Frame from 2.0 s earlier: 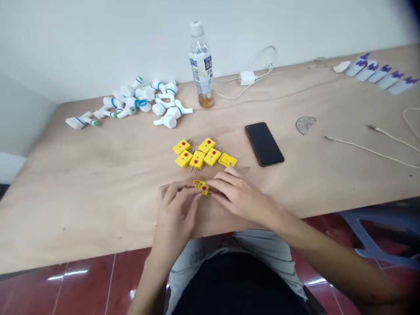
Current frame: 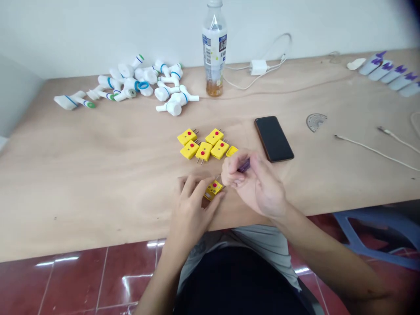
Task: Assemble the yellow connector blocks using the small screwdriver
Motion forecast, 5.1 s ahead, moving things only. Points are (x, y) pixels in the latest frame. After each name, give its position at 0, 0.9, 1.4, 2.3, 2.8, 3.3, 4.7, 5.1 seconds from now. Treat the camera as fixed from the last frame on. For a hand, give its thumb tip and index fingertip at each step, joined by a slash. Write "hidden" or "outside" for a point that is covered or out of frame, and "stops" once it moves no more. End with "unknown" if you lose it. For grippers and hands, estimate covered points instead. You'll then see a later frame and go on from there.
small purple-handled screwdriver: (240, 168) (228, 179) (225, 174) (231, 183) (235, 188) (251, 192) (252, 181) (254, 181)
yellow connector block: (213, 189) (212, 191) (211, 194) (208, 198) (217, 202) (225, 193) (232, 191) (232, 193)
left hand: (219, 191)/(216, 181) (218, 191)/(215, 185) (217, 193)/(216, 186) (216, 193)/(216, 189) (221, 201)/(226, 190) (227, 196)/(231, 187) (231, 193)/(236, 182) (232, 194)/(237, 184)
right hand: (253, 149)/(234, 171) (229, 174)/(220, 192) (225, 172)/(211, 182) (216, 189)/(203, 197) (238, 190)/(213, 196) (248, 195)/(232, 197) (259, 174)/(239, 184) (263, 174)/(233, 175)

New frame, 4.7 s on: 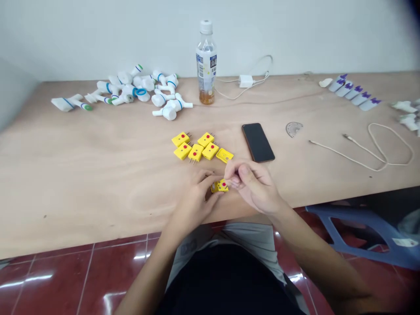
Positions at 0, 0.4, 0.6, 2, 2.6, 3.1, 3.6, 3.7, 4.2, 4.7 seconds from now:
small purple-handled screwdriver: (235, 175) (236, 173) hidden hidden hidden (236, 188) stops
flat yellow connector cover: (224, 156) (224, 156) (224, 156) (224, 156) (224, 156) (227, 157) (228, 176) (224, 179) (222, 183) (219, 186)
left hand: (220, 190)/(224, 180) (220, 191)/(226, 182) (220, 191)/(223, 184) (220, 194)/(225, 183) (221, 192)/(226, 182) (224, 160)/(231, 158) (226, 170)/(232, 165) (222, 174)/(226, 166) (217, 195)/(218, 171) (217, 194)/(219, 176)
right hand: (239, 168)/(223, 177) (242, 167)/(219, 169) (230, 188)/(221, 196) unknown

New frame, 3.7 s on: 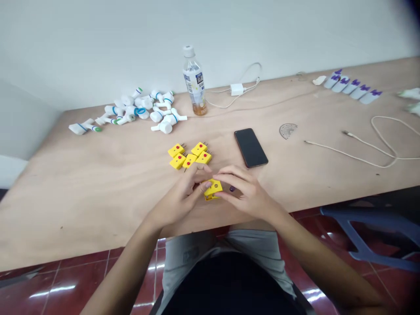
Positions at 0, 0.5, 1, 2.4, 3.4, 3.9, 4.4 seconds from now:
flat yellow connector cover: (213, 186) (210, 190) (207, 192) (205, 195) (201, 198) stops
left hand: (210, 182)/(215, 174) (211, 202)/(210, 179) (210, 201)/(211, 184) (208, 201)/(211, 192) stops
right hand: (218, 195)/(211, 179) (219, 198)/(214, 185) (217, 201)/(212, 190) (212, 180)/(211, 185) (213, 195)/(207, 199) (217, 197)/(206, 204) (213, 199)/(207, 205)

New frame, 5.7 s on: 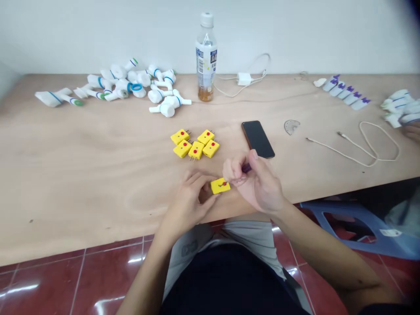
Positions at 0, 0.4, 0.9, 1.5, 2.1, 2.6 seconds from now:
small purple-handled screwdriver: (241, 171) (231, 179) (224, 175) (217, 194) (220, 193) (225, 188)
right hand: (251, 147)/(239, 180) (237, 165)/(227, 189) (228, 161)/(213, 171) (217, 167)/(209, 169) (223, 168)/(209, 177) (225, 162)/(217, 177)

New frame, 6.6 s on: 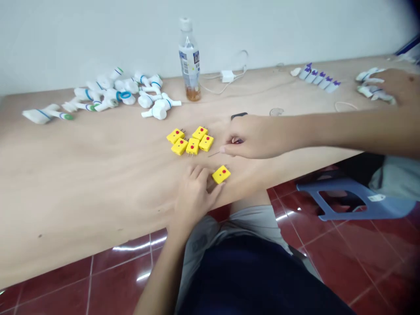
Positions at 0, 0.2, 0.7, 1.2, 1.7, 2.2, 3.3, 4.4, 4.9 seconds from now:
small purple-handled screwdriver: (227, 147) (238, 141) (261, 147) (261, 151) (261, 155) (248, 142) (218, 156) hidden hidden
yellow connector block: (221, 175) (220, 173) (231, 145) (224, 134) stops
flat yellow connector cover: (221, 173) (220, 172) (231, 144) (225, 132) stops
yellow connector block: (206, 143) (206, 143) (210, 139) (214, 136) (221, 159) (216, 164) (217, 168) stops
left hand: (221, 182)/(217, 176) (219, 179)/(217, 173) (224, 151)/(223, 152) (212, 143)/(211, 138) (213, 172)/(218, 170) (213, 175)/(213, 165) (214, 178)/(213, 170) stops
right hand: (219, 146)/(238, 148) (236, 143)/(241, 155) (261, 150)/(253, 152) unknown

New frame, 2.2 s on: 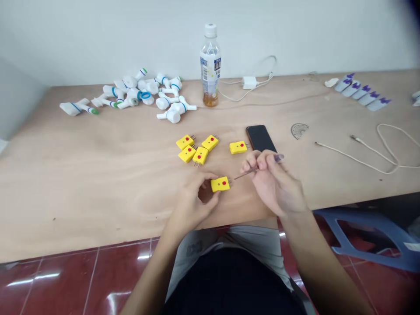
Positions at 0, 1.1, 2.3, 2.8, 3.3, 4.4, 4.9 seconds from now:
small purple-handled screwdriver: (260, 167) (222, 181) hidden hidden (222, 182) hidden (225, 183)
yellow connector block: (220, 184) (220, 188) stops
left hand: (217, 190)/(218, 180) (218, 193)/(217, 185) (222, 191)/(214, 188) (221, 191)/(215, 187) (222, 192)/(216, 188) (219, 193)/(211, 193) (220, 192)/(209, 193)
right hand: (267, 153)/(266, 171) (217, 146)/(236, 175) unknown

